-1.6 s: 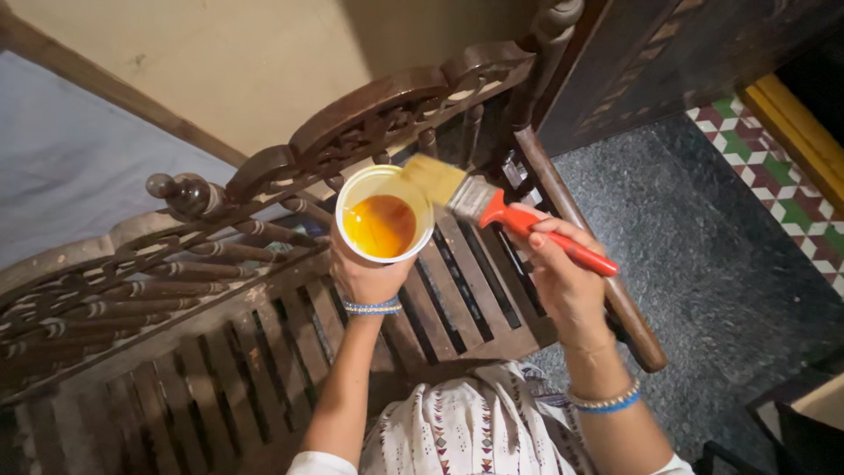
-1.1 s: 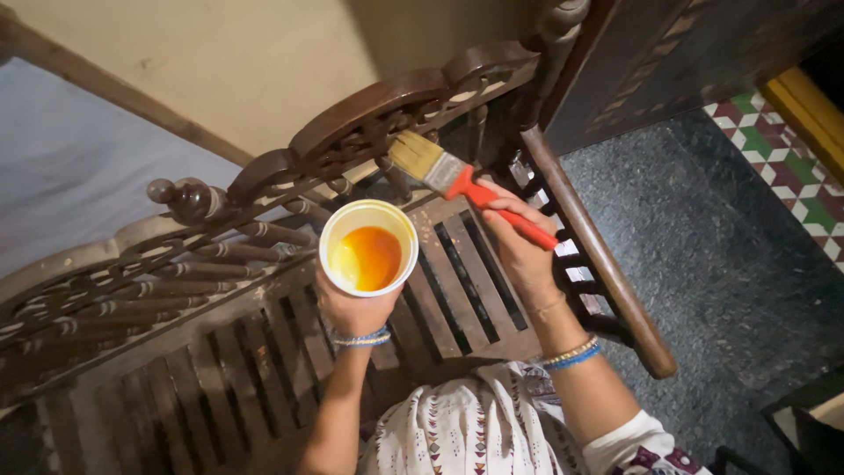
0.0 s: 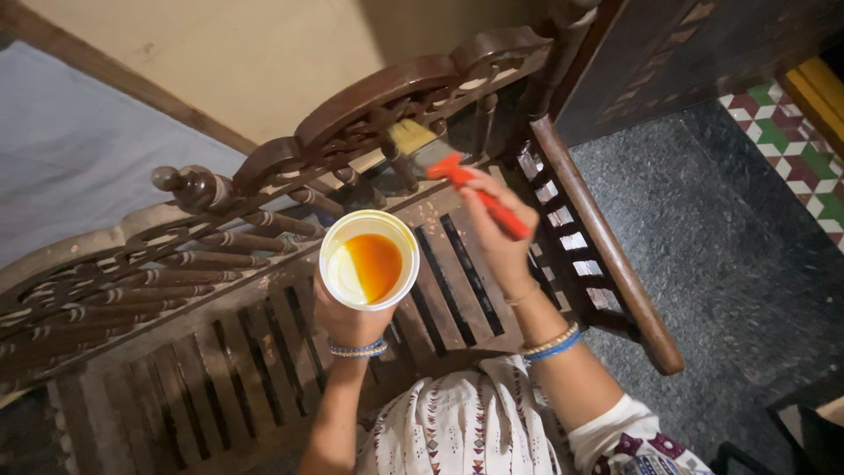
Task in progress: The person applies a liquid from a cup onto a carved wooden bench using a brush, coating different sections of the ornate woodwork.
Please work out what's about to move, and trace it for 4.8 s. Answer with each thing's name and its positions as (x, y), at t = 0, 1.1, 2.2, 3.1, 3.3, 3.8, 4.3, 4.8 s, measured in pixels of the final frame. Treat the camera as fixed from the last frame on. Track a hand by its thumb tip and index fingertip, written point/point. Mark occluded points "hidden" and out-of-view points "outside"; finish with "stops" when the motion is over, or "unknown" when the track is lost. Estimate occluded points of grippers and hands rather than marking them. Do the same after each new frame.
white plastic cup: (369, 260) (362, 264) (360, 262) (374, 275) (369, 283) stops
red-handled paintbrush: (452, 170) (425, 180) (455, 182) (443, 163) (458, 156) (449, 143) (462, 129) (479, 130)
left hand: (401, 274)/(338, 249) (396, 271)/(340, 244) (396, 268)/(335, 248) (409, 292)/(364, 268) (402, 292)/(356, 273) (399, 294)/(358, 275) (402, 294)/(357, 272) (401, 293)/(362, 270)
right hand: (466, 196)/(466, 182) (425, 223)/(418, 199) (461, 211)/(464, 200) (456, 199)/(460, 186) (466, 182)/(469, 168) (461, 179)/(452, 166) (473, 165)/(472, 155) (492, 161)/(492, 147)

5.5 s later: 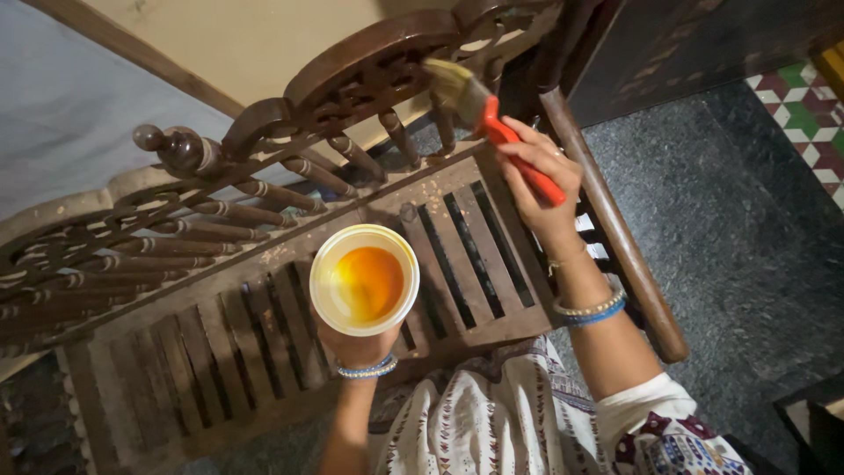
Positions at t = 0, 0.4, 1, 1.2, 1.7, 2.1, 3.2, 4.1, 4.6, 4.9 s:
white plastic cup: (364, 280) (367, 279) (365, 281) (367, 281) (366, 280) (371, 280) (370, 271) (356, 265) (360, 262) (359, 259)
red-handled paintbrush: (494, 125) (497, 116) (476, 114) (457, 123) (466, 118) (452, 125) (470, 139) (460, 175) (502, 158) (442, 181)
left hand: (406, 291)/(357, 265) (408, 290)/(359, 267) (406, 294)/(361, 269) (408, 292)/(369, 267) (405, 290)/(360, 265) (399, 287)/(360, 261) (413, 284)/(376, 260) (401, 280)/(347, 246) (399, 280)/(342, 244) (398, 282)/(340, 243)
right hand: (504, 163)/(502, 146) (508, 146)/(510, 132) (477, 138)/(481, 124) (456, 144)/(463, 136) (472, 139)/(481, 124) (447, 151)/(453, 134) (468, 160)/(474, 145) (460, 210)/(463, 192) (497, 185)/(500, 172) (444, 211)/(442, 194)

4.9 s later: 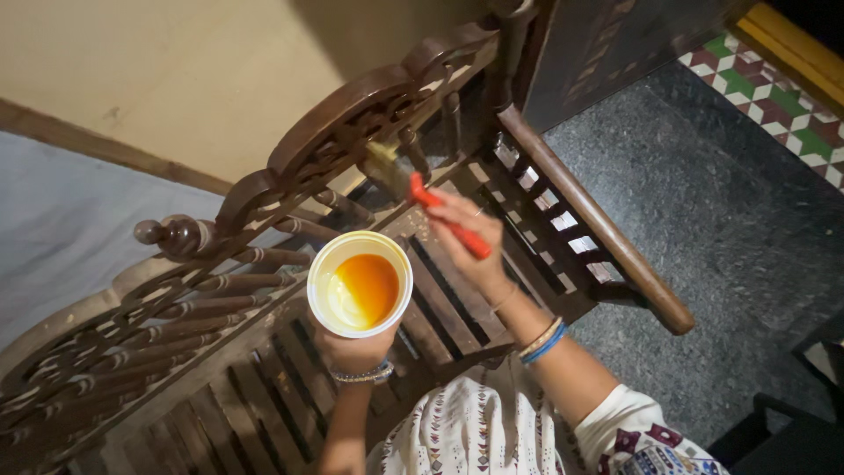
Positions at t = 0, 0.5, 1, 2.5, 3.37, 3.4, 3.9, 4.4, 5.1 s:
white plastic cup: (360, 284) (353, 288) (341, 293) (325, 311) (318, 299) (318, 298) (349, 269) (368, 247) (376, 241)
red-handled paintbrush: (423, 195) (464, 160) (485, 143) (371, 248) (414, 207) (420, 201) (503, 124) (470, 105) (440, 125)
left hand: (401, 299)/(339, 273) (394, 301)/(325, 279) (384, 308)/(322, 286) (369, 318)/(325, 289) (362, 309)/(300, 289) (361, 308)/(301, 288) (393, 285)/(342, 255) (408, 261)/(348, 239) (417, 257)/(342, 240)
right hand: (431, 223)/(425, 208) (468, 185)/(471, 170) (492, 165)/(495, 147) (384, 270)/(379, 259) (425, 232)/(421, 219) (428, 232)/(423, 219) (511, 147)/(519, 129) (481, 112)/(485, 97) (433, 150)/(433, 128)

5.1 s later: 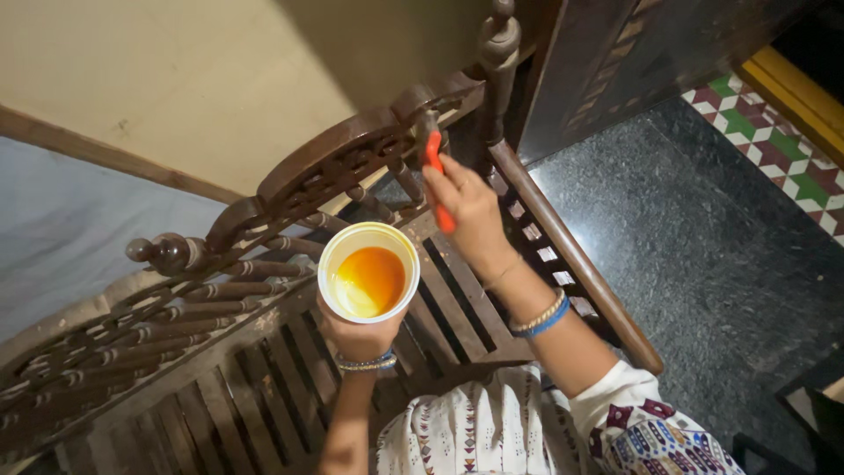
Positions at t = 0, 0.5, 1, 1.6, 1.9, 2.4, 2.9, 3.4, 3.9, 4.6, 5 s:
red-handled paintbrush: (434, 164) (430, 182) (438, 174) (426, 188) (438, 185) (467, 179) (453, 145) (468, 154) (468, 165) (464, 166) (476, 167)
right hand: (427, 187)/(427, 167) (426, 211)/(425, 189) (428, 198)/(436, 179) (418, 215)/(426, 195) (437, 217)/(436, 189) (476, 204)/(484, 190) (467, 161)/(467, 143) (491, 162)/(488, 145) (483, 193)/(487, 175) (489, 194)/(496, 186) (498, 196)/(506, 190)

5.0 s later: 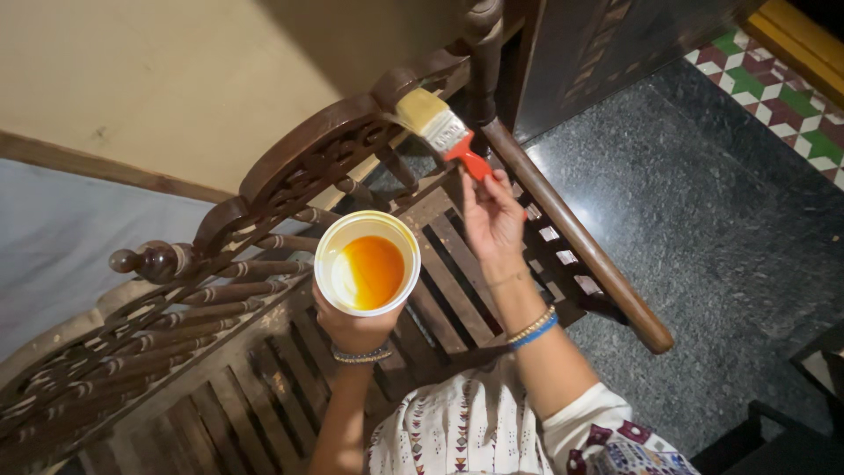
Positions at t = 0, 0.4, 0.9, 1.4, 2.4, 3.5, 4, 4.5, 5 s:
white plastic cup: (367, 263) (369, 263) (370, 260) (377, 256) (408, 254) (404, 260) (407, 260) (416, 259) (408, 247)
red-handled paintbrush: (466, 153) (453, 146) (459, 141) (473, 145) (455, 258) (433, 283) (453, 276) (495, 285) (515, 272)
left hand: (404, 279)/(333, 257) (405, 283)/(333, 258) (407, 279)/(326, 257) (413, 277)/(339, 252) (429, 273)/(353, 246) (434, 278)/(350, 251) (427, 274)/(351, 252) (433, 275)/(360, 247) (439, 269)/(353, 239)
right hand: (489, 182)/(498, 175) (479, 172)/(486, 165) (489, 161)/(495, 157) (504, 167)/(508, 163) (469, 270)/(467, 252) (441, 305)/(435, 290) (462, 297)/(457, 275) (497, 308)/(498, 285) (527, 294)/(528, 272)

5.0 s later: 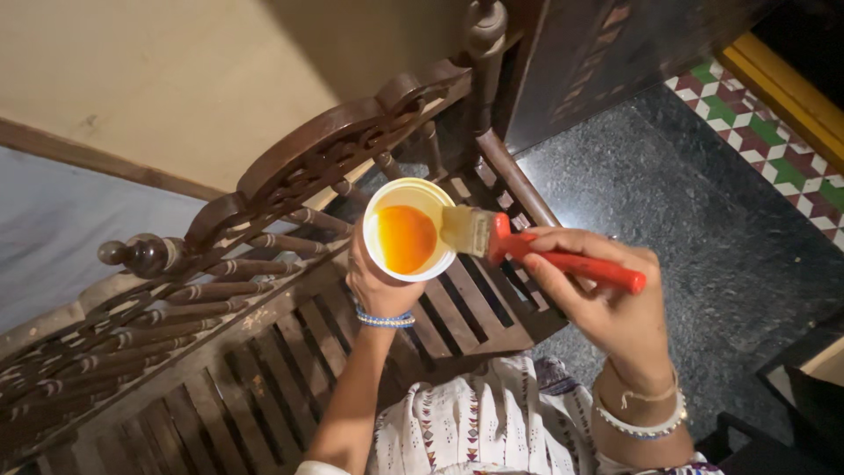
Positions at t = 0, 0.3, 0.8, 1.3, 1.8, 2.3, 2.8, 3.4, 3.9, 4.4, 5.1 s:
white plastic cup: (410, 230) (393, 226) (363, 248) (355, 261) (356, 262) (360, 263) (360, 265) (365, 263) (365, 265) (370, 264) (372, 261)
red-handled paintbrush: (524, 245) (548, 197) (499, 133) (494, 124) (506, 129) (514, 144) (512, 162) (487, 161) (475, 159) (443, 135) (461, 163)
left hand: (439, 254)/(358, 218) (423, 248)/(342, 217) (399, 266)/(316, 245) (387, 274)/(334, 250) (393, 277)/(323, 254) (394, 276)/(350, 253) (394, 280)/(335, 256) (401, 278)/(331, 254) (403, 280)/(322, 262) (407, 283)/(324, 262) (408, 280)/(338, 252)
right hand: (534, 267)/(537, 246) (584, 219)/(591, 200) (529, 160)/(533, 149) (522, 154)/(529, 138) (530, 155)/(538, 142) (541, 167)/(546, 156) (532, 184)/(536, 177) (494, 184)/(497, 179) (481, 180)/(480, 165) (450, 173)/(436, 148) (476, 207)/(461, 189)

